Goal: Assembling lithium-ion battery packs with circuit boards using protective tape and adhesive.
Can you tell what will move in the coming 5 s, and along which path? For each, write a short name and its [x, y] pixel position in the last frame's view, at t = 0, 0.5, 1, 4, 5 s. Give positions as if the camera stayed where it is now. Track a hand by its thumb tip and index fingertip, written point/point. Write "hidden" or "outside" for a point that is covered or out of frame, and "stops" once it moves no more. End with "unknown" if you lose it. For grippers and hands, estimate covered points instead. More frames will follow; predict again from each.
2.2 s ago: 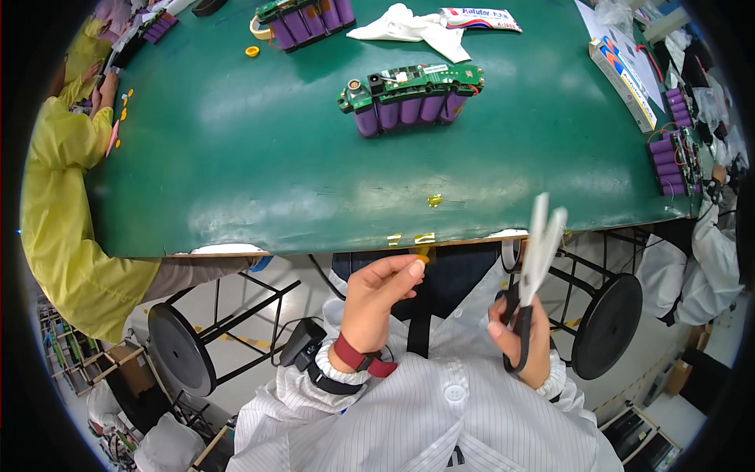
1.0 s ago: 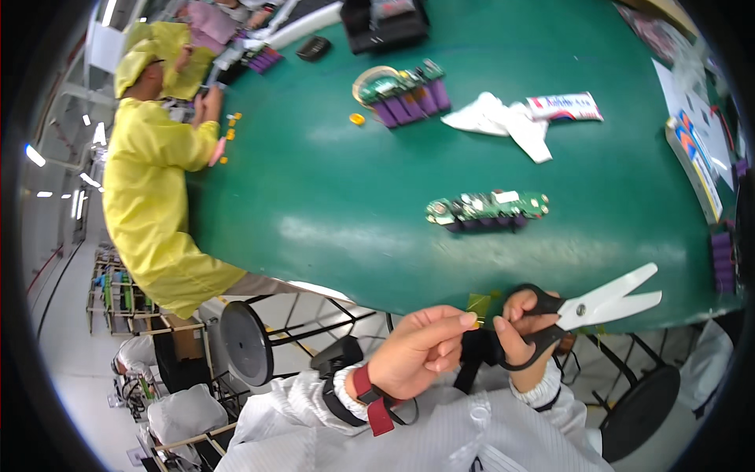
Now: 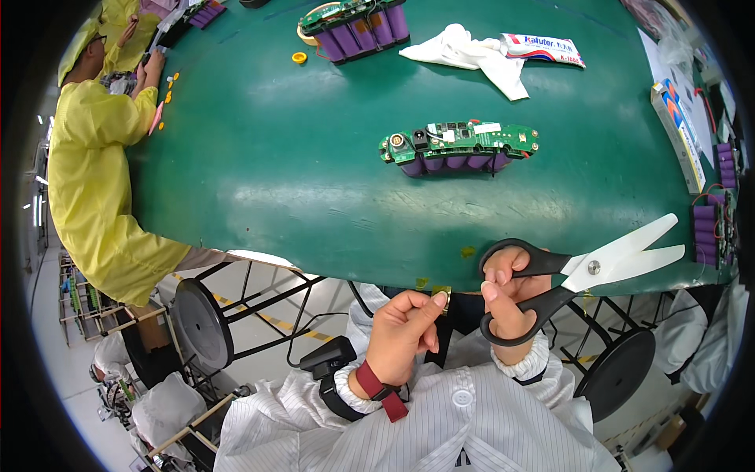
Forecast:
black-handled scissors: [578, 273] [579, 273] [546, 340] [457, 359] [631, 240]
left hand: [439, 295]/[435, 310] [438, 289]/[435, 310] [418, 307]/[442, 310] [444, 304]/[445, 301] [439, 302]/[440, 303]
right hand: [477, 290]/[519, 262] [475, 293]/[518, 263] [493, 385]/[501, 336] [431, 389]/[444, 393] [613, 274]/[638, 275]

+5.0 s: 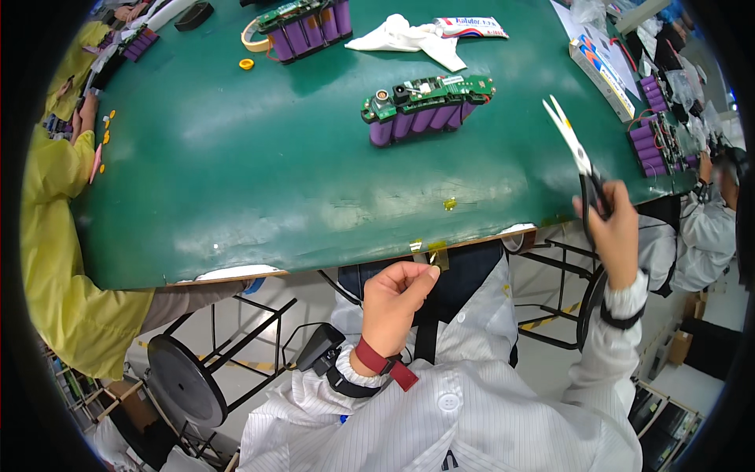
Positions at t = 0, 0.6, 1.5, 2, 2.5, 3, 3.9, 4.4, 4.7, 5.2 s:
black-handled scissors: [585, 170] [553, 133] stops
purple battery pack with circuit board: [426, 109] [426, 109] [426, 109] [426, 109] [426, 109] [426, 109] [411, 125] [410, 130] [414, 130] [417, 125]
small piece of amber tape: [434, 260] [444, 266] [498, 290] [495, 349] [491, 304] [533, 231] [470, 65] [469, 72] [473, 62] [463, 44]
left hand: [432, 271]/[432, 273] [431, 268]/[436, 273] [443, 289]/[452, 300] [483, 341]/[486, 341] [475, 316]/[472, 311] [428, 280]/[383, 229] [425, 115]/[362, 85] [444, 127]/[345, 86] [446, 126]/[348, 80] [447, 127]/[352, 79]
right hand: [579, 202]/[601, 197] [452, 266]/[451, 254] [479, 282]/[500, 225] [488, 350]/[525, 298] [511, 304]/[512, 273] [530, 244]/[542, 214] [456, 137]/[474, 75] [455, 144]/[474, 78] [462, 142]/[476, 71] [452, 107]/[469, 53]

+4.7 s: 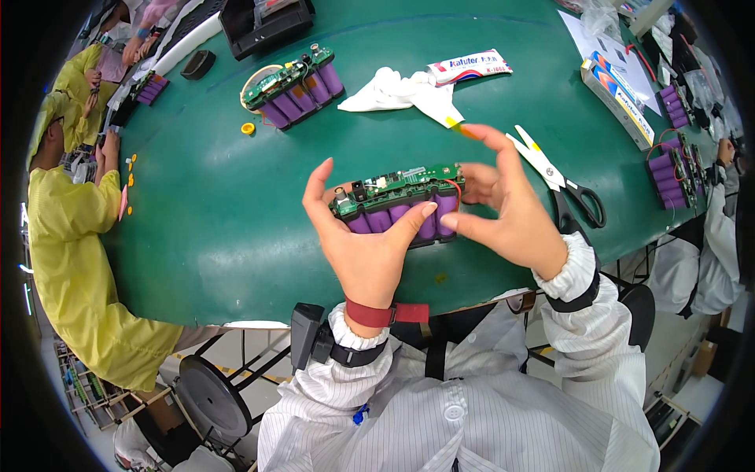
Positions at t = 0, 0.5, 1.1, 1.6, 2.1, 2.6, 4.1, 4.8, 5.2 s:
small piece of amber tape: [458, 126] [442, 113] [461, 111] [480, 124] [477, 186] [445, 219] [431, 215] [427, 211] [426, 212]
left hand: [429, 205]/[331, 163] [431, 206]/[334, 163] [423, 212]/[303, 175] [432, 215]/[308, 176] [426, 217]/[312, 175] [429, 220]/[315, 175] [430, 215]/[313, 170] stops
right hand: [447, 219]/[463, 134] [432, 190]/[451, 120] [435, 209]/[468, 113] [440, 219]/[483, 128] [481, 205]/[488, 168] [456, 226]/[460, 214] [439, 222]/[444, 212] stops

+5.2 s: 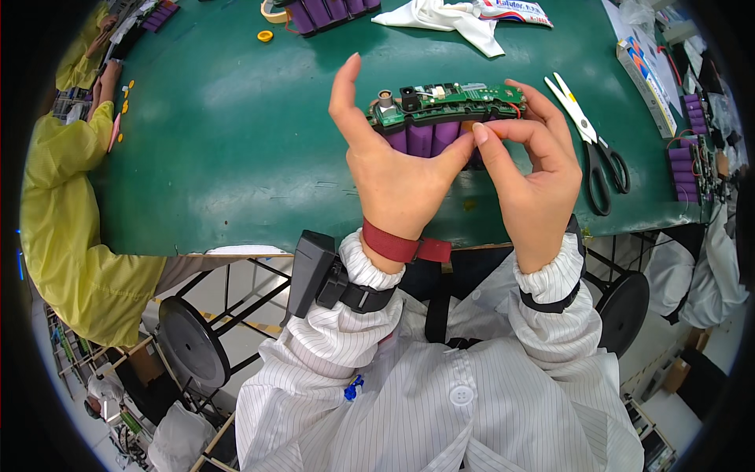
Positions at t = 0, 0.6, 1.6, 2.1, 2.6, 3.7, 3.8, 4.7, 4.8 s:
left hand: [470, 129]/[356, 57] [476, 134]/[360, 60] [479, 133]/[366, 63] [478, 136]/[367, 63] [472, 136]/[368, 65] [469, 136]/[369, 65] [469, 136]/[369, 67] [464, 134]/[364, 64] [458, 133]/[362, 65]
right hand: [484, 134]/[490, 127] [475, 131]/[489, 125] [490, 140]/[499, 125] [494, 151]/[509, 128] [510, 144]/[518, 129] [497, 131]/[505, 124] [497, 129]/[506, 124] [483, 128]/[497, 129] [482, 129]/[496, 127]

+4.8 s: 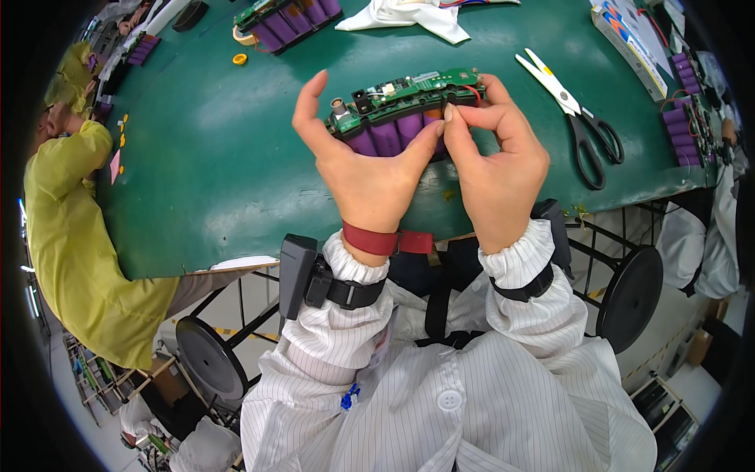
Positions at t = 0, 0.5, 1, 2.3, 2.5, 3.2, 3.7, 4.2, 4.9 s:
small piece of amber tape: [436, 114] [435, 114] hidden [437, 120] [435, 120] [433, 118] [425, 100] [425, 101] [432, 111]
left hand: [431, 125]/[324, 74] [438, 125]/[323, 77] [440, 124]/[326, 74] [430, 121]/[333, 74] [427, 122]/[332, 76] [431, 122]/[330, 73] [419, 105]/[326, 69] [418, 105]/[328, 74] [420, 114]/[337, 78]
right hand: [451, 117]/[465, 113] [454, 114]/[477, 108] [440, 114]/[475, 74] [453, 118]/[459, 80] [453, 118]/[461, 84] [452, 120]/[463, 76] [443, 101]/[453, 64] [444, 100]/[451, 62] [447, 105]/[454, 77]

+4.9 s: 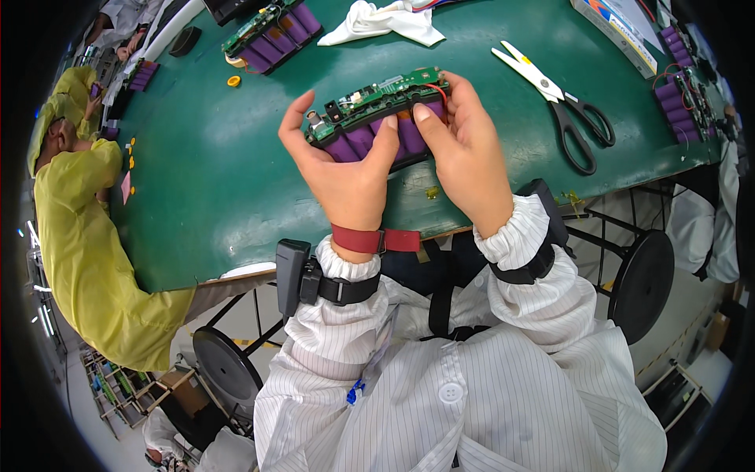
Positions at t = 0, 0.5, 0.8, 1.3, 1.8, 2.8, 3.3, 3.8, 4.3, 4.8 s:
purple battery pack with circuit board: [380, 120] [379, 120] [383, 139] [362, 129] [368, 123] [122, 120] [155, 102] [157, 90] [150, 103] [145, 90]
small piece of amber tape: [405, 114] [396, 97] [387, 107] [382, 106] hidden hidden hidden hidden hidden hidden
left hand: [391, 119]/[313, 94] [368, 107]/[307, 93] [355, 126]/[359, 111] [352, 127]/[342, 111] [374, 145]/[337, 102] [126, 127]/[122, 130] [158, 110]/[153, 108] [160, 100]/[154, 110] [155, 110]/[143, 115] [150, 112]/[144, 113]
right hand: [417, 107]/[424, 79] [436, 106]/[433, 79] [435, 106]/[427, 79] [414, 132]/[403, 107] [548, 119]/[541, 101] [627, 135]/[630, 126] unknown

